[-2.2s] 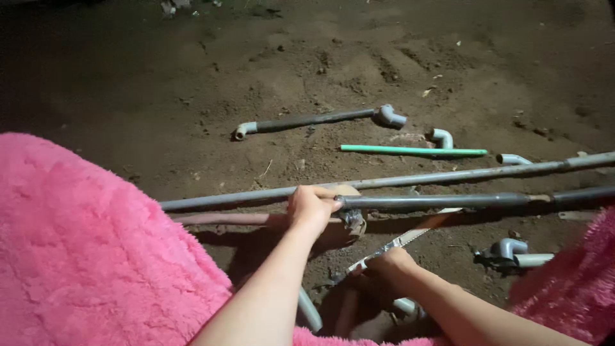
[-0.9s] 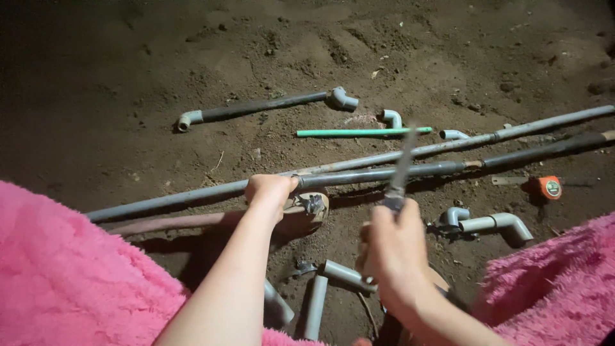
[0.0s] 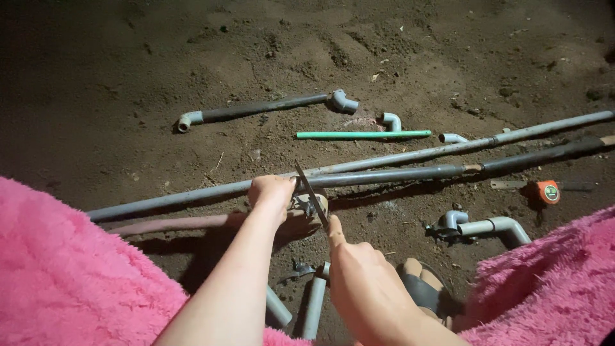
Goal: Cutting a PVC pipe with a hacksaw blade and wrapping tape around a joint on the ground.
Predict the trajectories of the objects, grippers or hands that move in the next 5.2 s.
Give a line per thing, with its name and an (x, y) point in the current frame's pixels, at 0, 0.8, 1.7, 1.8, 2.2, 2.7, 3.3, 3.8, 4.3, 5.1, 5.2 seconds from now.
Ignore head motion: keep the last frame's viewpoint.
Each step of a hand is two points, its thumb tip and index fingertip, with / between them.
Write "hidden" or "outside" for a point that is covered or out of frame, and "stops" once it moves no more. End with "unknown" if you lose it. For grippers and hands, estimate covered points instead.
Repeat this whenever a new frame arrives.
long dark gray PVC pipe: (450, 171) (448, 171) (450, 170) (451, 170) (446, 163) (443, 159) (440, 158) (439, 154) (447, 150) stops
hacksaw blade with taped handle: (318, 207) (306, 177) (314, 197) (315, 197) (312, 191) (307, 192) (307, 183) (306, 178) (313, 190) (308, 172) (307, 170)
left hand: (291, 180)/(286, 192) (295, 179)/(297, 183) (285, 201)/(276, 209) (299, 183)/(286, 186) (296, 174)/(286, 182) (296, 171)/(281, 182) (299, 172)/(290, 181) (300, 171)/(298, 174) (299, 165)/(284, 176) (301, 172)/(299, 176) (302, 171)/(295, 178)
right hand: (353, 271)/(336, 217) (323, 211)/(320, 188) (344, 250)/(331, 201) (347, 253)/(333, 204) (341, 231)/(328, 192) (330, 222)/(323, 202) (320, 211)/(317, 190) (317, 202)/(312, 186) (341, 227)/(325, 187) (317, 191)/(307, 183) (317, 191)/(308, 182)

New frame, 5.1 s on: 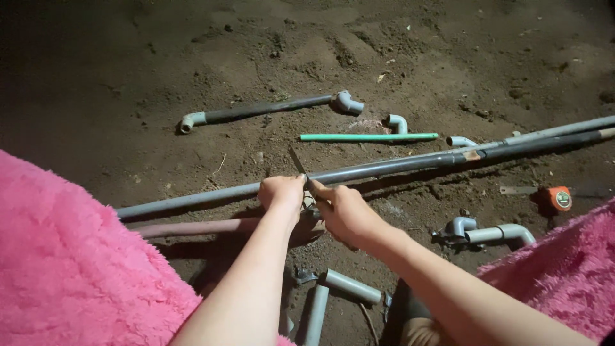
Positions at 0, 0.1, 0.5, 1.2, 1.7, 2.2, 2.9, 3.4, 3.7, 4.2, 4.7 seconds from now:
hacksaw blade with taped handle: (307, 180) (307, 177) (317, 201) (309, 184) (306, 186) (314, 194) (307, 187) (311, 196) (304, 183) stops
left hand: (301, 178)/(300, 182) (302, 178)/(295, 184) (302, 174)/(292, 182) (304, 178)/(299, 183) (304, 179)/(299, 182) (303, 180)/(298, 184) (303, 181)/(294, 190) (301, 181)/(290, 195) (301, 180)/(287, 189) stops
right hand: (317, 200)/(307, 190) (317, 199)/(308, 189) (351, 238)/(327, 197) (323, 212)/(318, 214) (327, 219)/(318, 214) (330, 220)/(323, 208) (332, 230)/(322, 230) (328, 227)/(327, 226) (318, 210)/(322, 217) (318, 208)/(321, 215) (318, 217)/(318, 210)

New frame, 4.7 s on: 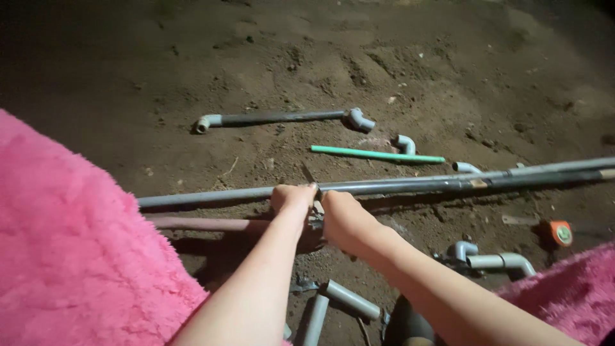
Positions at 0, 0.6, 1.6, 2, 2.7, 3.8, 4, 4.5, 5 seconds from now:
hacksaw blade with taped handle: (316, 188) (318, 194) (325, 204) (314, 189) (315, 189) (315, 186) (321, 198) (313, 187) (313, 184)
right hand: (327, 224)/(327, 218) (334, 223)/(332, 215) (338, 226)/(339, 240) (349, 222)/(342, 223) (331, 222)/(330, 220) (335, 217)/(331, 218) (336, 231)/(337, 234) (325, 224)/(327, 221) (312, 223)/(315, 205)

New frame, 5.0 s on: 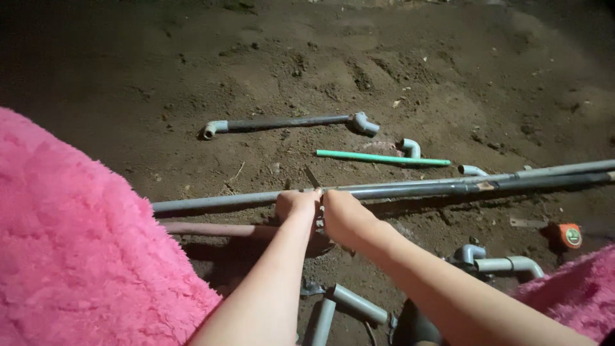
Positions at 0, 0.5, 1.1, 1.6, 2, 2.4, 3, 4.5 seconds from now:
hacksaw blade with taped handle: (318, 187) (323, 194) (324, 195) (333, 209) (326, 198) (341, 210) (337, 212) (337, 198)
left hand: (319, 192)/(303, 198) (319, 193)/(304, 201) (319, 195)/(306, 200) (319, 193)/(307, 200) (319, 199)/(319, 200) (319, 198)/(320, 199) (318, 192)/(316, 196) (318, 186)/(306, 186)
right hand: (318, 226)/(320, 208) (334, 237)/(331, 221) (332, 219)/(334, 220) (347, 240)/(351, 244) (339, 234)/(339, 228) (357, 245)/(356, 244) (355, 249)/(348, 242) (361, 248)/(360, 241)

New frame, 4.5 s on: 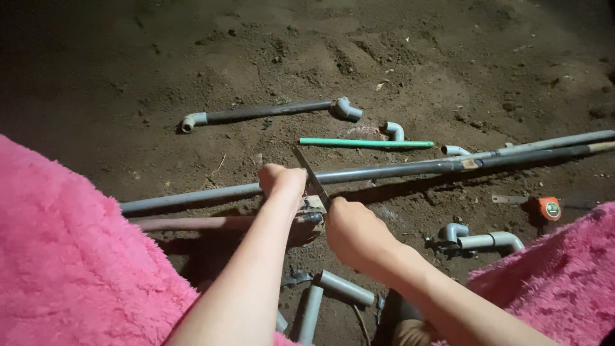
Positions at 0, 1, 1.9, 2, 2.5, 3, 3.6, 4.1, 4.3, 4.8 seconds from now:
long dark gray PVC pipe: (452, 166) (449, 169) (453, 169) (453, 167) (450, 168) (449, 166) (453, 172) (456, 168) (457, 163) (470, 163)
hacksaw blade with taped handle: (318, 187) (310, 191) (310, 188) (309, 192) (316, 214) (304, 176) (311, 191) (319, 189) (322, 183) (331, 173)
left hand: (301, 176)/(288, 176) (299, 183)/(282, 186) (300, 175)/(280, 184) (302, 173)/(275, 183) (300, 174)/(268, 183) (301, 182)/(279, 182) (269, 186)/(275, 190) (311, 177)/(289, 188) (314, 167)/(298, 172) (317, 144)/(312, 168)
right hand: (343, 236)/(343, 229) (324, 247)/(328, 239) (317, 231)/(321, 225) (322, 235)/(325, 230) (353, 283)/(355, 273) (321, 243)/(323, 245) (321, 240)/(325, 236) (327, 231)/(324, 230) (324, 216)/(326, 226) (329, 194)/(322, 217)

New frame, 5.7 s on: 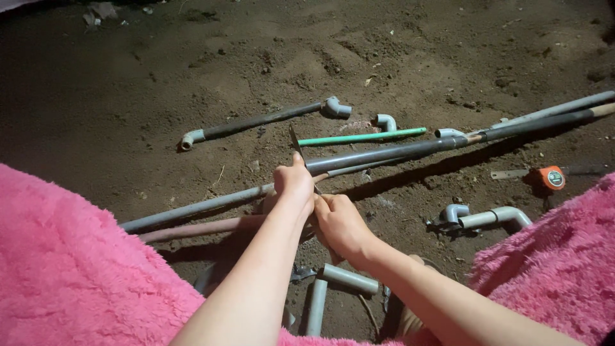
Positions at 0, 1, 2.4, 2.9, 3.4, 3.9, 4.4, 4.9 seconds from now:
long dark gray PVC pipe: (450, 143) (447, 153) (417, 149) (423, 135) (426, 128) (414, 141) stops
hacksaw blade with taped handle: (302, 160) (426, 159) (393, 240) stops
left hand: (295, 154)/(297, 170) (318, 166)/(312, 185) (322, 145)/(336, 183) (321, 133)/(337, 167) (311, 118)/(331, 142) (331, 127)/(330, 167) (321, 144)/(318, 180) (321, 146)/(318, 177)
right hand: (316, 202)/(311, 222) (410, 165)/(407, 176) (353, 140)/(346, 147) (360, 123)/(355, 133) (360, 112)/(358, 121) (350, 124)/(347, 122) (368, 130)/(360, 141) (361, 138)/(367, 141)

